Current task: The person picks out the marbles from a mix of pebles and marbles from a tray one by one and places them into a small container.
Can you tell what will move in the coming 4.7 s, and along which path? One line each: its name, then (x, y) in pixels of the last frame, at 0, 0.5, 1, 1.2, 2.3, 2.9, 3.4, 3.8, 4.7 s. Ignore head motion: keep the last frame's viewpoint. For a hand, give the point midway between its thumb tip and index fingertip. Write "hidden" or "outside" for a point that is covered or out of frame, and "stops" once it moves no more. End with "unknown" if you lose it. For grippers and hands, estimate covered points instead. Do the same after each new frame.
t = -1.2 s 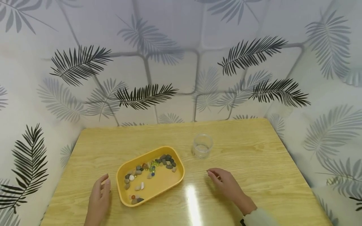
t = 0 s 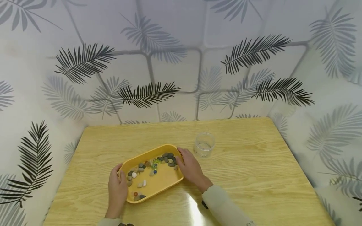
yellow plastic tray: (152, 174) (151, 173) (155, 174) (158, 176) (174, 178) (180, 179) stops
left hand: (128, 162) (127, 163) (130, 162) (133, 162) (149, 161) (155, 161) (158, 159) (161, 155) (162, 157)
right hand: (178, 149) (179, 149) (183, 152) (186, 154) (202, 160) (208, 161) (207, 161) (192, 165) (183, 170)

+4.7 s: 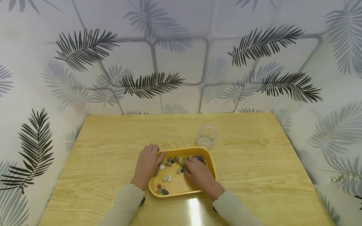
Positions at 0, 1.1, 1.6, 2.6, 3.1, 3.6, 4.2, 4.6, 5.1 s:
clear glass marble: hidden (184, 169) (183, 168) (182, 163) (198, 149) (211, 139) (211, 138) (212, 137) hidden
right hand: (185, 164) (185, 163) (184, 164) (184, 160) (198, 148) (210, 137) stops

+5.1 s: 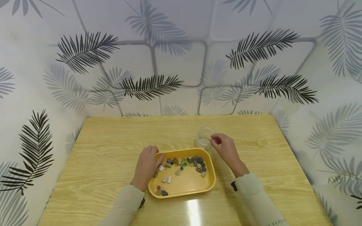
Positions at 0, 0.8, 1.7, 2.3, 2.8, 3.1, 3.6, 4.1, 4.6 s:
right hand: (209, 137) (198, 147) (186, 159) (184, 163) (183, 164) stops

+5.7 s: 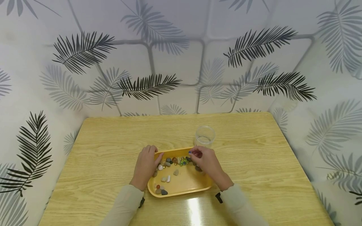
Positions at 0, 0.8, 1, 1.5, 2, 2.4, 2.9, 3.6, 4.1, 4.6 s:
dark blue marble: (190, 152) (205, 139) (206, 138) (207, 139) (207, 139) (207, 136) hidden hidden hidden hidden
right hand: (190, 151) (204, 139) (205, 138) (206, 137) (207, 137) (206, 137) (204, 140) (193, 150) (186, 157) (185, 158)

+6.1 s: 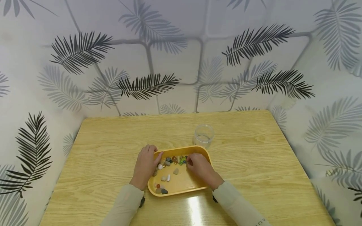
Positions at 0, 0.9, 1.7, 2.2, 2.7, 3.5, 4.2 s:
teal glass marble: (187, 162) (186, 158) (196, 145) (205, 137) (205, 136) hidden hidden
right hand: (187, 159) (186, 156) (196, 143) (204, 135) (205, 135) (203, 136) (188, 151)

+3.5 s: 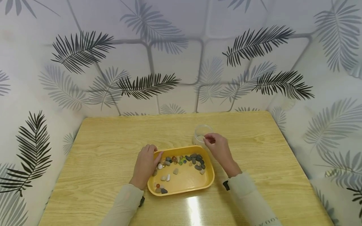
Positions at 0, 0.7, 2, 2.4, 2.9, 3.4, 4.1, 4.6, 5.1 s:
red marble: (158, 185) (158, 185) (158, 185) (158, 185) (157, 185) (157, 186) (158, 185) (166, 173) (175, 163)
right hand: (203, 136) (188, 151) (164, 174) (160, 178) (161, 180) (161, 181) (162, 179) (168, 169) (177, 160)

